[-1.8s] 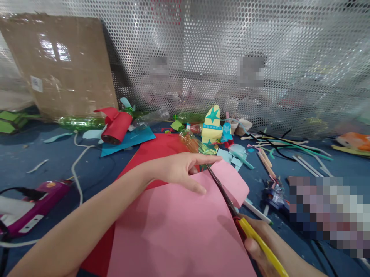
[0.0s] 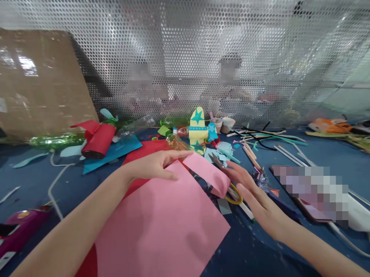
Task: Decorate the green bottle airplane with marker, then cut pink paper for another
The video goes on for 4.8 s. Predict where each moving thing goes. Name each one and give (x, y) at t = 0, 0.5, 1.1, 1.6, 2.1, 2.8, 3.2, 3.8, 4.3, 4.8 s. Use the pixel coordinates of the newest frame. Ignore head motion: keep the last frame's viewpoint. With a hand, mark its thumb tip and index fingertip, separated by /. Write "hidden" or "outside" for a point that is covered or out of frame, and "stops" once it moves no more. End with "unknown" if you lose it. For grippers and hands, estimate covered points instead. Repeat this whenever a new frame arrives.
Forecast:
large pink paper sheet: (162, 225) (165, 231) (167, 228) (187, 205) (207, 179) (198, 160) (202, 165) (249, 140) (250, 140) (240, 155)
pink paper strip: (208, 172) (233, 172) (248, 194) (248, 194) (248, 194) (248, 194) (248, 194) (248, 194) (248, 194) hidden
green plastic bottle: (182, 147) (182, 147) (182, 147) (182, 147) (182, 147) (182, 147) (182, 147) (182, 147) (186, 163) (163, 150)
left hand: (181, 179)/(193, 153) (183, 177)/(192, 154) (183, 176)/(188, 162) (182, 167)/(183, 161) (182, 162)/(185, 162) (176, 162)/(180, 155) (176, 166)/(182, 159) (163, 159)/(173, 137) (179, 154)/(182, 143) (183, 160)/(185, 155)
right hand: (235, 184)/(225, 164) (240, 173)/(233, 167) (223, 191)/(221, 192) (225, 196)/(224, 196) (228, 183)/(224, 178) (231, 194)/(225, 194) (234, 176)/(231, 162) (250, 162)/(254, 163) (251, 161)/(256, 163) (237, 176)/(240, 173)

